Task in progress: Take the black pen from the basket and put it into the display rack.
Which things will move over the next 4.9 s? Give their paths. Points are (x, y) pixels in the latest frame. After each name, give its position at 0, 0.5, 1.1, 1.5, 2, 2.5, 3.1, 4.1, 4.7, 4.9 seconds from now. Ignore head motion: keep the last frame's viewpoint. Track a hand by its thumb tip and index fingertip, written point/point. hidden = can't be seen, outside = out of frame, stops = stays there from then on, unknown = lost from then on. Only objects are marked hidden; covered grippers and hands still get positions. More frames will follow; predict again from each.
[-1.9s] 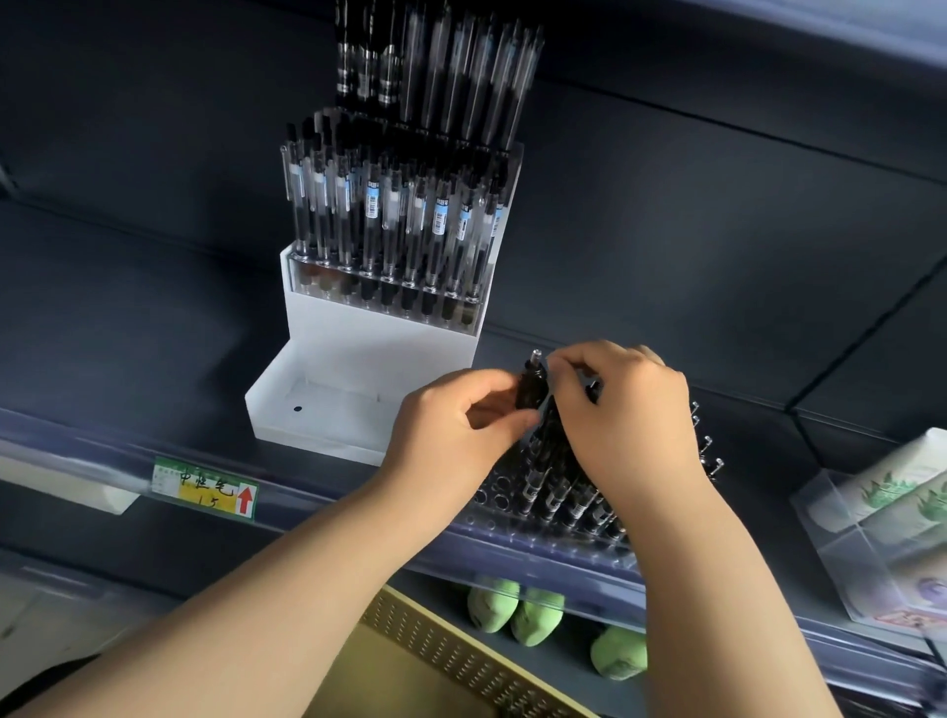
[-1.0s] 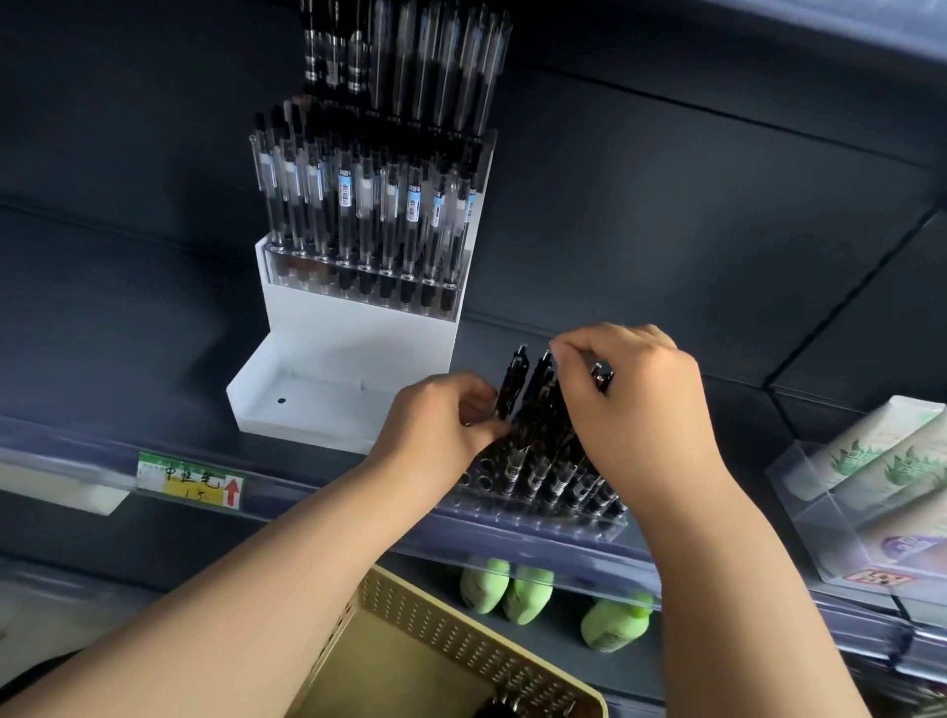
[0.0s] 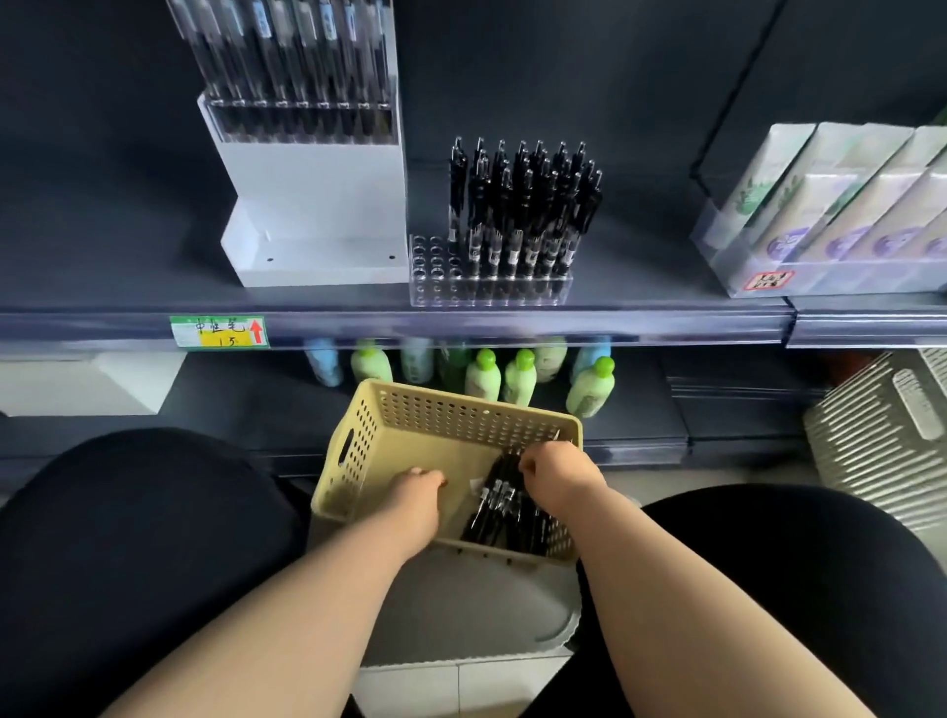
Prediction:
black click pen: hidden hidden (484, 498) (469, 486) (450, 366) (389, 173) (421, 156) (461, 212) (457, 226) (457, 226)
black click pen: hidden hidden hidden (502, 473) (495, 391) (484, 178) (462, 190) (460, 208) stops
left hand: (417, 501)/(444, 470) (446, 539)/(466, 510) (492, 496)/(470, 495) (468, 478)/(460, 482) (463, 376)/(450, 356) (404, 181)/(399, 156) (436, 179)/(427, 132) (471, 236)/(463, 215) (445, 248)/(439, 223) (437, 270)/(444, 246)
right hand: (532, 470)/(523, 472) (525, 517)/(506, 496) (509, 494)/(507, 486) (517, 468)/(513, 453) (481, 373)/(504, 386) (484, 120)/(495, 123) (445, 143)/(458, 135) (467, 137)/(465, 136) (485, 157)/(476, 148) (491, 240)/(478, 223)

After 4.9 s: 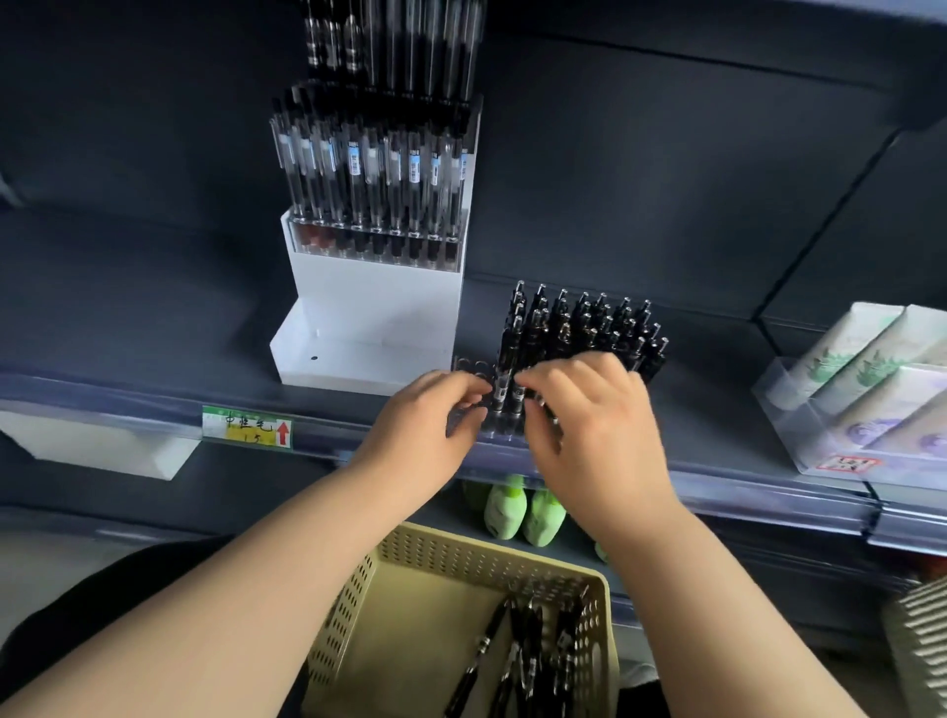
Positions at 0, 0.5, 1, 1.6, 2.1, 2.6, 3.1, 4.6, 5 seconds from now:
black click pen: (478, 656) (478, 656) (478, 656) (472, 650) (474, 546) (473, 397) (467, 308) (488, 326) (489, 331)
black click pen: hidden (502, 688) (502, 688) (497, 660) (522, 561) (537, 448) (523, 279) (495, 311) (495, 311)
left hand: (476, 410)/(487, 385) (464, 580)/(480, 564) (457, 647)/(462, 637) (472, 652)/(479, 643) (484, 556)/(472, 539) (475, 433)/(466, 398) (471, 328)/(471, 300) (490, 348)/(494, 331) (490, 352)/(482, 324)
right hand: (538, 397)/(528, 377) (522, 630)/(511, 603) (528, 676)/(512, 641) (504, 643)/(495, 622) (509, 571)/(519, 562) (528, 432)/(535, 445) (546, 232)/(537, 226) (504, 259)/(490, 250) (515, 249)/(499, 242)

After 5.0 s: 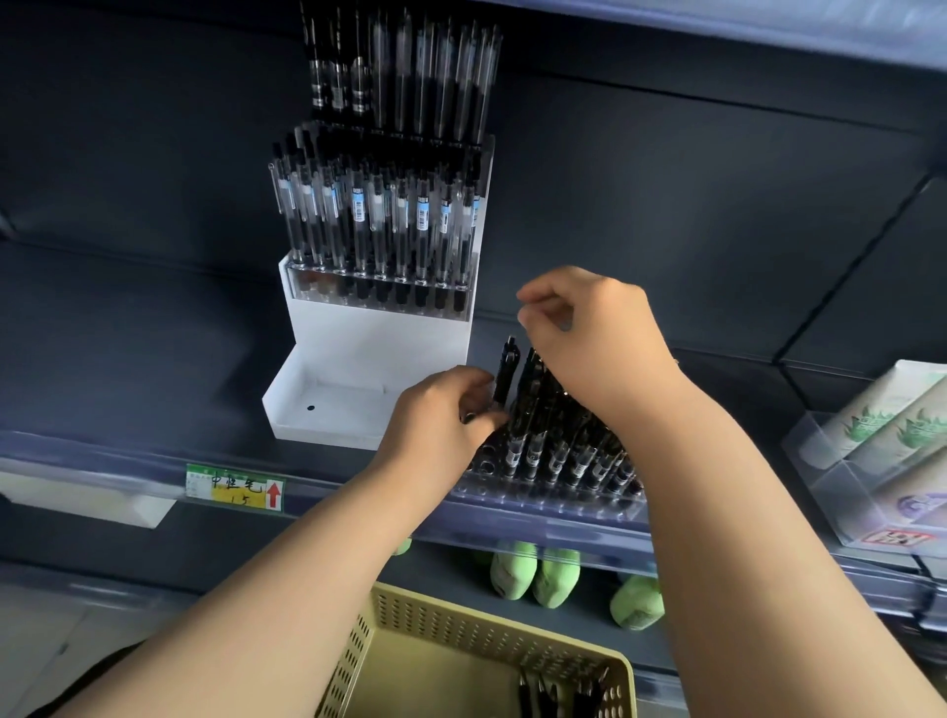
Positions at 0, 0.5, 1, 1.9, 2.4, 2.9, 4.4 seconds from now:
black click pen: hidden hidden hidden outside (485, 678) (470, 517) (448, 383)
black click pen: hidden hidden hidden outside (517, 685) (537, 545) (504, 375)
left hand: (502, 411)/(494, 379) (458, 495)/(478, 460) outside/(498, 710) (508, 714)/(518, 699) (453, 679)/(480, 653) (482, 561)/(485, 546) (458, 408)/(450, 387)
right hand: (533, 306)/(515, 297) (516, 492)/(498, 471) outside outside/(549, 711) outside/(527, 700) (521, 578)/(539, 603) (500, 358)/(511, 336)

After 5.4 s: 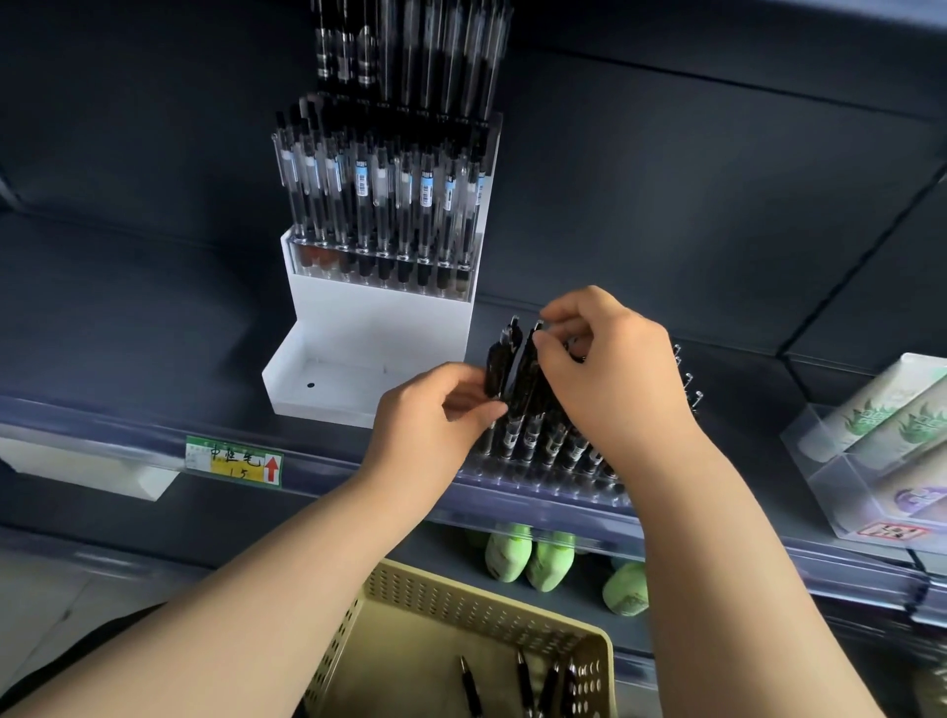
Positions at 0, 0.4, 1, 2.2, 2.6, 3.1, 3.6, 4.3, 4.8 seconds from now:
black click pen: (471, 688) (471, 688) (471, 688) outside (468, 611) (454, 436) (432, 342) (433, 332) (444, 327)
black click pen: (525, 685) (525, 685) (525, 685) (520, 704) (528, 644) (543, 502) (536, 276) (485, 336) (484, 347)
left hand: (501, 409)/(496, 386) (492, 433)/(487, 414) (453, 568)/(470, 545) (468, 678)/(466, 668) (446, 636)/(450, 613) (458, 474)/(452, 460) (443, 351)/(433, 340) (441, 341)/(437, 312) (453, 341)/(447, 318)
right hand: (541, 331)/(540, 314) (549, 338)/(547, 319) (520, 645)/(516, 606) (524, 714)/(524, 681) (524, 650)/(529, 631) (537, 500)/(566, 529) (560, 246)/(584, 226) (498, 276)/(492, 271) (494, 298)/(488, 284)

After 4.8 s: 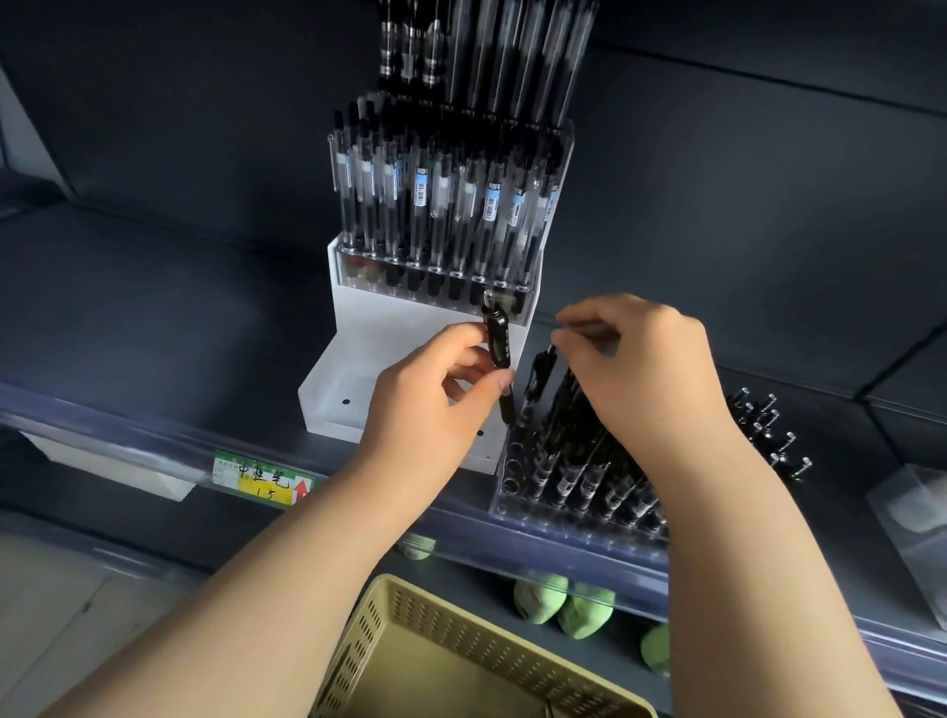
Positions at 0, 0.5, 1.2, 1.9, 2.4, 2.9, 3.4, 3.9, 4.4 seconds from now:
black click pen: (500, 355) (532, 398) (536, 395) (536, 395) (536, 395) (536, 395) (536, 395) hidden hidden
black click pen: outside outside outside outside outside outside (515, 625) (481, 420) (488, 392)
black click pen: hidden hidden hidden hidden hidden outside (547, 653) (601, 470) (581, 383)
left hand: (511, 374)/(507, 349) (535, 418)/(530, 400) (536, 402)/(534, 396) (478, 707)/outside outside outside (503, 637)/(513, 592) (507, 465)/(506, 458) (498, 377)/(503, 358)
right hand: (560, 328)/(553, 311) (581, 322)/(570, 310) (652, 426)/(637, 403) outside outside outside (554, 683)/(556, 629) (585, 452)/(611, 433) (599, 336)/(590, 338)

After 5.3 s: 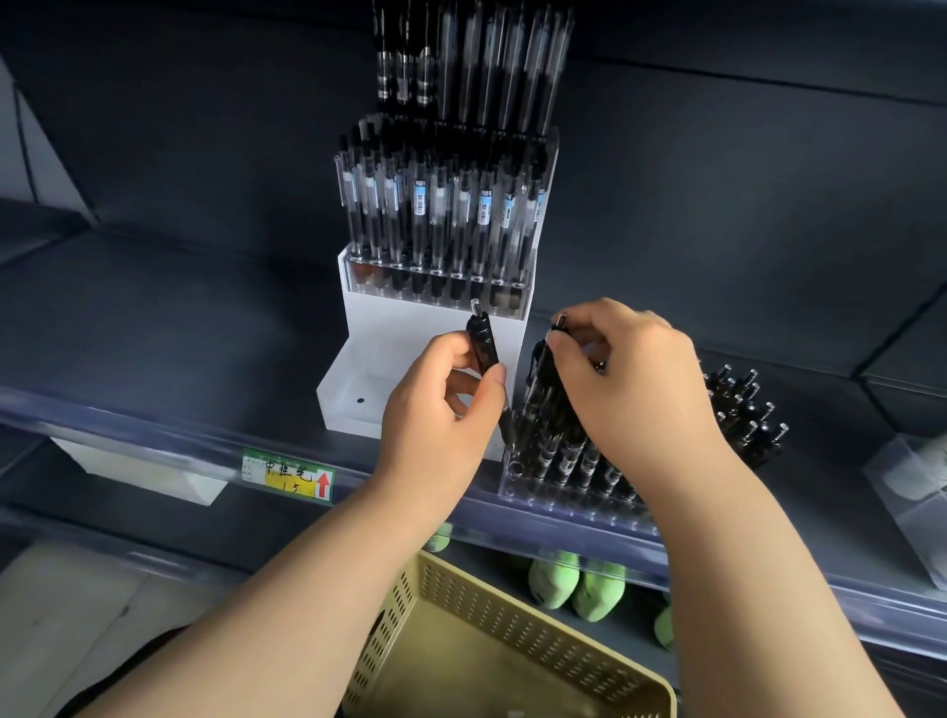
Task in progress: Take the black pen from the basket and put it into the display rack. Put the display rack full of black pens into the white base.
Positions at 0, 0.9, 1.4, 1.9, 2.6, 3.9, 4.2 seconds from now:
clear pen display rack: (589, 483) (589, 483) (589, 483) (589, 483) (589, 483) (616, 477) (618, 470)
black click pen: (493, 375) (494, 376) (515, 398) (528, 415) (524, 430) (532, 415) (534, 409)
left hand: (500, 366)/(495, 351) (503, 370)/(496, 357) (524, 393)/(516, 375) (536, 422)/(520, 414) (526, 454)/(509, 401) (561, 474)/(511, 444) (562, 461)/(512, 443)
right hand: (554, 330)/(550, 324) (557, 345)/(553, 323) (570, 340)/(560, 331) (567, 353)/(554, 339) (617, 428)/(605, 393) (643, 502)/(693, 466) (646, 499)/(699, 471)

